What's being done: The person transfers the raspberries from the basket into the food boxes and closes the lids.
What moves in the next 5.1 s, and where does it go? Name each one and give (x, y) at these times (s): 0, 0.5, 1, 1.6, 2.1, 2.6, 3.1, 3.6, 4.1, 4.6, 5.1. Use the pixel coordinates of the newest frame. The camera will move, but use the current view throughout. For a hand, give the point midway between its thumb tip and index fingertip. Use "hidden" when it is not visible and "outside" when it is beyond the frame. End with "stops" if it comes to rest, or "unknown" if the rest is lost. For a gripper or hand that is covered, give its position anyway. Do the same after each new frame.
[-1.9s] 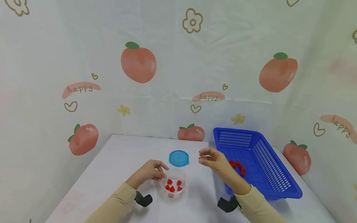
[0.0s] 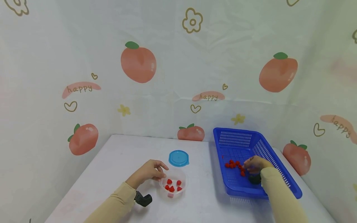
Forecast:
red raspberry: (242, 170) (242, 170) (242, 169) (242, 162) (236, 149) (228, 142) (215, 144) (200, 156) (186, 172) (184, 177) (184, 178)
right hand: (244, 168) (244, 171) (243, 172) (243, 164) (234, 149) (227, 144) (213, 145) (197, 159) (184, 174) (180, 179) (179, 180)

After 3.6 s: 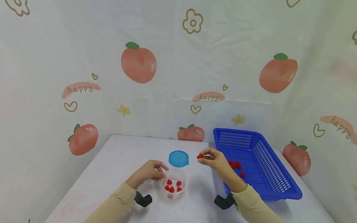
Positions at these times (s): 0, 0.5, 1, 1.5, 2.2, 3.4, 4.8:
red raspberry: (200, 157) (186, 173) (184, 178) (184, 178) (180, 187) stops
right hand: (197, 159) (184, 174) (180, 180) (179, 180) (180, 180) (198, 155) (242, 171)

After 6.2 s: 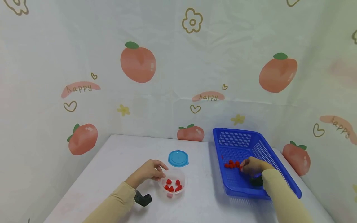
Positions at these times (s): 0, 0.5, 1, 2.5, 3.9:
red raspberry: (242, 168) (242, 153) (235, 141) (190, 171) (182, 180)
right hand: (243, 172) (240, 155) (233, 141) (186, 173) (177, 182)

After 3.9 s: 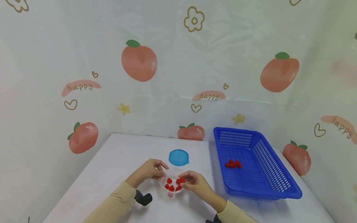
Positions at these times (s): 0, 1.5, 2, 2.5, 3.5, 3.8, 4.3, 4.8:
red raspberry: (182, 180) (174, 191) (174, 191) (174, 191) hidden hidden hidden hidden
right hand: (178, 182) (178, 182) (183, 173) (211, 140) (239, 152) (241, 159) (239, 167) (240, 170)

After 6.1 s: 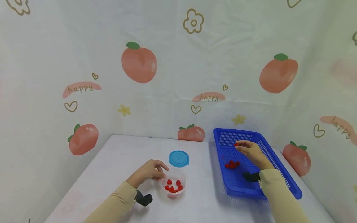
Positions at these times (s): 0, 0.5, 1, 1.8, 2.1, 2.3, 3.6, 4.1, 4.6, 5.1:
red raspberry: (237, 145) (226, 141) (209, 147) (184, 177) (183, 179) (183, 179) hidden (173, 183) stops
right hand: (235, 146) (223, 142) (208, 149) (182, 178) (180, 181) (180, 181) (179, 181) (180, 181) (181, 180) (192, 165)

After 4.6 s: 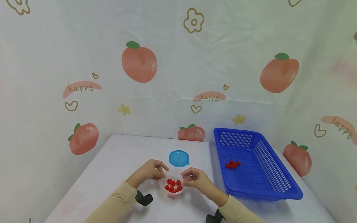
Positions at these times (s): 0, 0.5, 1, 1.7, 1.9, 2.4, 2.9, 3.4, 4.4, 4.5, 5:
red raspberry: (238, 164) (238, 164) (238, 164) (238, 164) (238, 164) (238, 164) (238, 163) (240, 160) (229, 132) (227, 133) (210, 142)
right hand: (181, 180) (192, 165) (232, 129) (239, 149) (239, 155) (238, 163) (238, 167) (239, 162) (228, 134) (225, 134) (207, 144)

